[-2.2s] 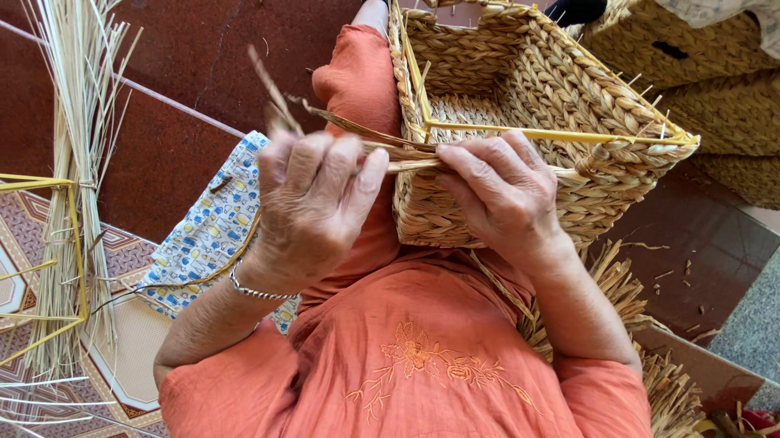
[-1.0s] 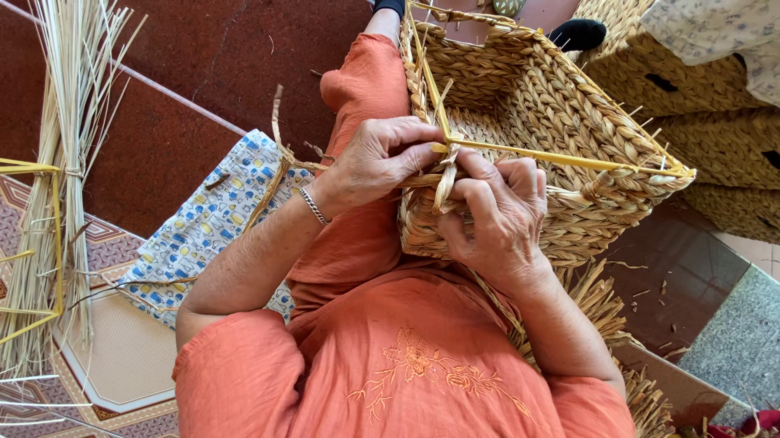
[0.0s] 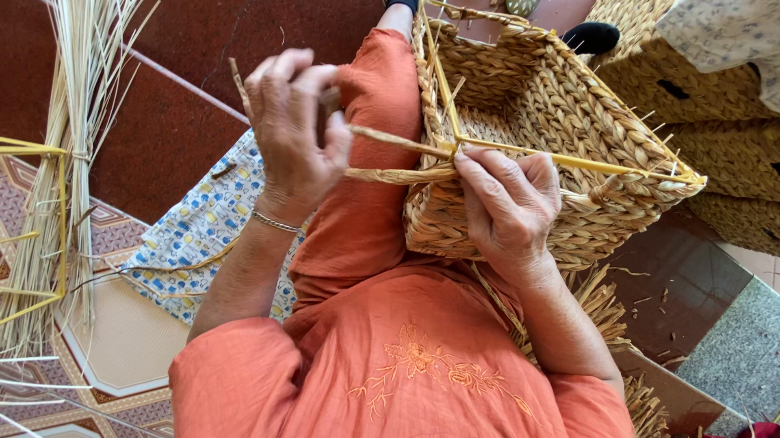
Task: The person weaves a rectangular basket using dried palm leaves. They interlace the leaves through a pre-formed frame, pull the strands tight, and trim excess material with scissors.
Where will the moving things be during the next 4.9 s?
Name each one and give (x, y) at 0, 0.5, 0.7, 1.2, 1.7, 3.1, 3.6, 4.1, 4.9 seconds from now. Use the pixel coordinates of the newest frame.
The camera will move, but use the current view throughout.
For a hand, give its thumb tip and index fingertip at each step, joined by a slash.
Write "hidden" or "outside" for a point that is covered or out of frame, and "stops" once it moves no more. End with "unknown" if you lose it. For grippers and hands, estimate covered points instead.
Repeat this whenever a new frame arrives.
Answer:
rectangular woven basket with yellow frame: (531, 146) (536, 148) (535, 158) (496, 164) (534, 165) (534, 165) (530, 141) stops
long dried leaf strand: hidden hidden hidden hidden (544, 297) hidden (299, 151) (320, 132) (319, 132)
left hand: (336, 115)/(334, 77) (449, 143)/(442, 140) (444, 130)/(434, 142) (416, 96)/(397, 133) (459, 219)/(463, 221) unknown
right hand: (466, 171)/(460, 158) (470, 172)/(472, 157) (465, 178)/(470, 155) (609, 257)/(610, 253) (544, 305)/(546, 299) (511, 224)/(520, 220) (488, 159)/(488, 159) (488, 158)/(496, 149) (477, 167)/(490, 159)

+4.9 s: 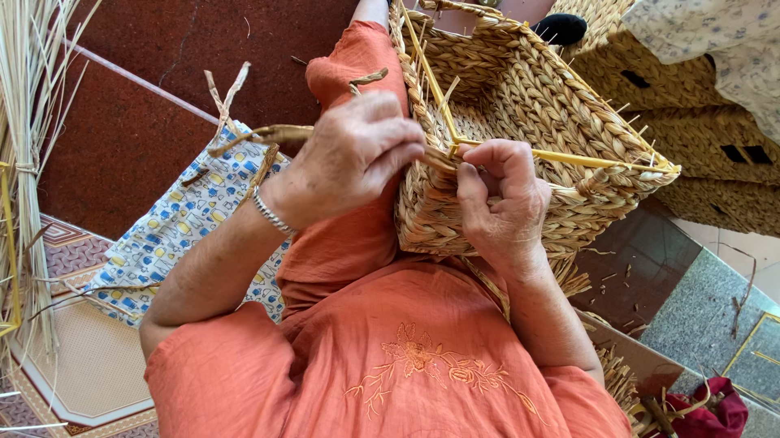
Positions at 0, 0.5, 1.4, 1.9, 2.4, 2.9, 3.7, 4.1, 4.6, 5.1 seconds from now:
rectangular woven basket with yellow frame: (518, 140) (523, 151) (434, 115) (415, 108) (428, 97) stops
long dried leaf strand: (299, 135) (290, 129) (387, 195) (396, 186) (398, 198) (409, 207) (424, 244) (419, 236) (414, 233) (418, 230)
left hand: (421, 155)/(416, 140) (397, 137)/(394, 123) (297, 78)/(271, 39) (308, 78)/(293, 38) (493, 133)/(501, 114) (486, 145)/(488, 138) (533, 165)/(551, 129) (475, 122)/(486, 112) (469, 148)/(480, 131) (494, 183)/(523, 158)
right hand: (465, 165)/(478, 157) (468, 124)/(492, 148) (614, 105)/(638, 115) (552, 135)/(560, 119) (544, 127)/(554, 118) (548, 125)/(555, 117) (536, 122)/(543, 119) (542, 118)/(548, 118) (541, 116)/(549, 117) (544, 123)/(546, 107)

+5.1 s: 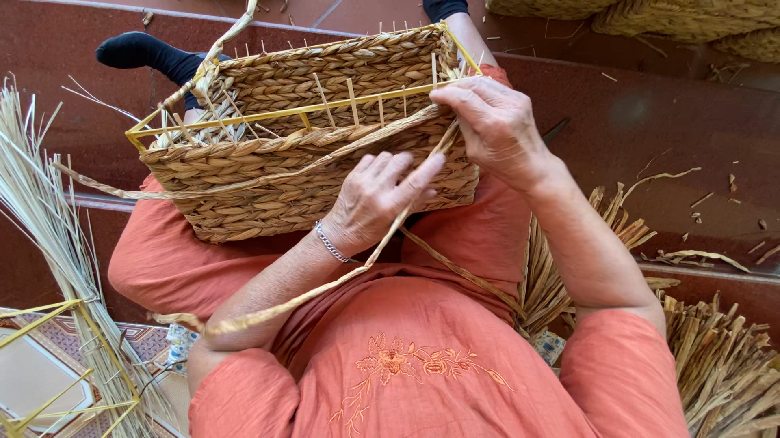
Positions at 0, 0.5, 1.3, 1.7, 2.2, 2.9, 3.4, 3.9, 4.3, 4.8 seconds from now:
long dried leaf strand: (341, 280) (260, 89) (237, 92) (226, 107) (221, 101) (210, 98) hidden hidden hidden hidden
left hand: (427, 189)/(440, 155) (411, 141)/(415, 91) (418, 158)/(428, 131) (381, 147)/(381, 126) (382, 153)/(385, 134) (366, 157)/(360, 144) (404, 126)/(400, 115) (351, 125)/(348, 106) (402, 186)/(393, 185) (433, 194)/(441, 186)
right hand: (454, 103)/(438, 90) (451, 117)/(451, 103) (440, 115)/(435, 108) (434, 102)/(443, 99) (431, 112)/(415, 105) (423, 113)/(421, 105) (429, 102)/(423, 95) (406, 125)/(405, 116) (417, 113)/(415, 107) (445, 122)/(416, 106)

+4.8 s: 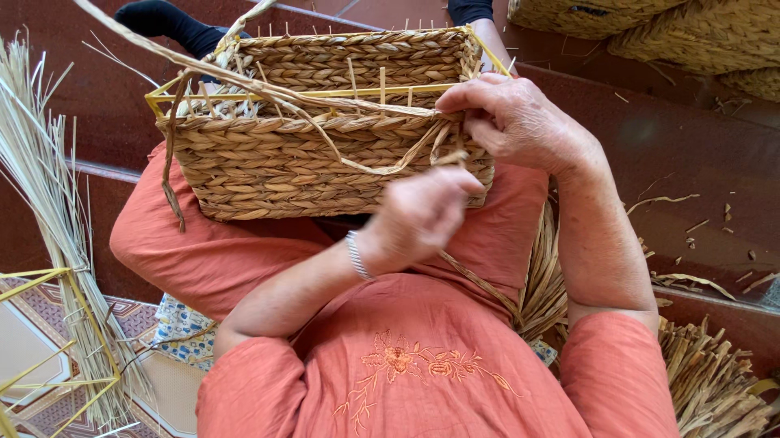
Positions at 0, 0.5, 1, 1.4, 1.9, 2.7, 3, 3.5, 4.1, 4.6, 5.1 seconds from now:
left hand: (454, 190)/(464, 182) (418, 142)/(395, 94) (431, 152)/(429, 127) (429, 146)/(431, 132) (375, 131)/(373, 119) (266, 211)/(254, 177) (371, 177)/(372, 150) (363, 177)/(361, 157) (397, 115)/(395, 101) (415, 97)/(417, 76) (412, 160)/(417, 129)
right hand: (470, 121)/(444, 102) (455, 124)/(451, 115) (453, 105)/(453, 102) (441, 111)/(444, 106) (431, 122)/(434, 114) (434, 96)/(448, 97) (439, 114)/(421, 105) (434, 124)/(433, 112) (431, 118)/(428, 102) (433, 103)/(437, 99) (412, 105)/(418, 99)

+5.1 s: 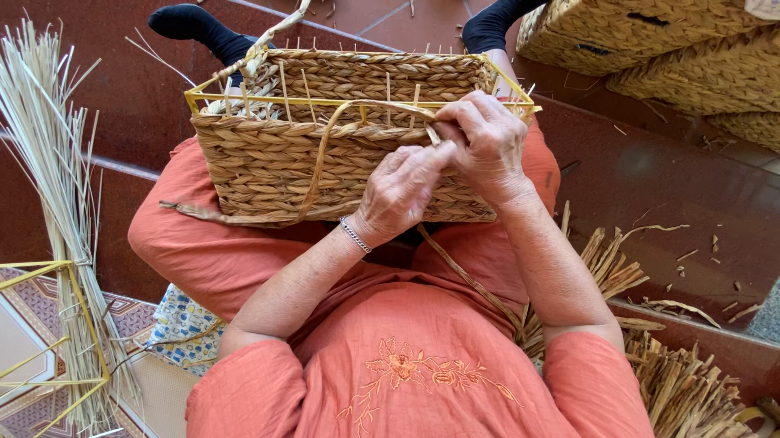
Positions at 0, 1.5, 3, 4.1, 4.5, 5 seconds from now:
long dried leaf strand: hidden hidden (543, 250) (367, 192) (276, 161) (296, 153)
left hand: (433, 173)/(442, 144) (404, 140)/(403, 132) (539, 259)/(544, 234) unknown
right hand: (437, 121)/(444, 116) (441, 116)/(448, 120) (534, 263)/(545, 255) (497, 150)/(496, 145) (483, 135)/(485, 116) (446, 135)/(452, 133)

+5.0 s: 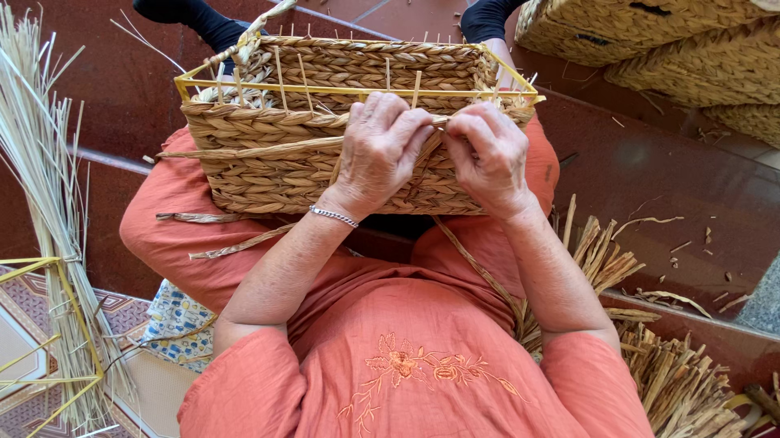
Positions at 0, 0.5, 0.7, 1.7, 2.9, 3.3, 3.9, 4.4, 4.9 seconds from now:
long dried leaf strand: (292, 146) (283, 132) (269, 155) (276, 189) hidden hidden hidden hidden hidden
left hand: (427, 129)/(423, 120) (428, 161)/(418, 132) (401, 176)/(397, 163) (413, 117)/(411, 107) (295, 144)/(274, 121) (358, 132)/(352, 126) (386, 120)/(378, 111) (385, 88)/(388, 77) (352, 119)/(349, 85)
right hand: (446, 128)/(452, 126) (444, 100)/(452, 93) (437, 107)/(422, 97) (431, 109)/(426, 98) (409, 104)/(422, 86) (418, 121)/(397, 103) (406, 108)/(407, 99) (409, 105)/(406, 95) (397, 114)/(393, 109)

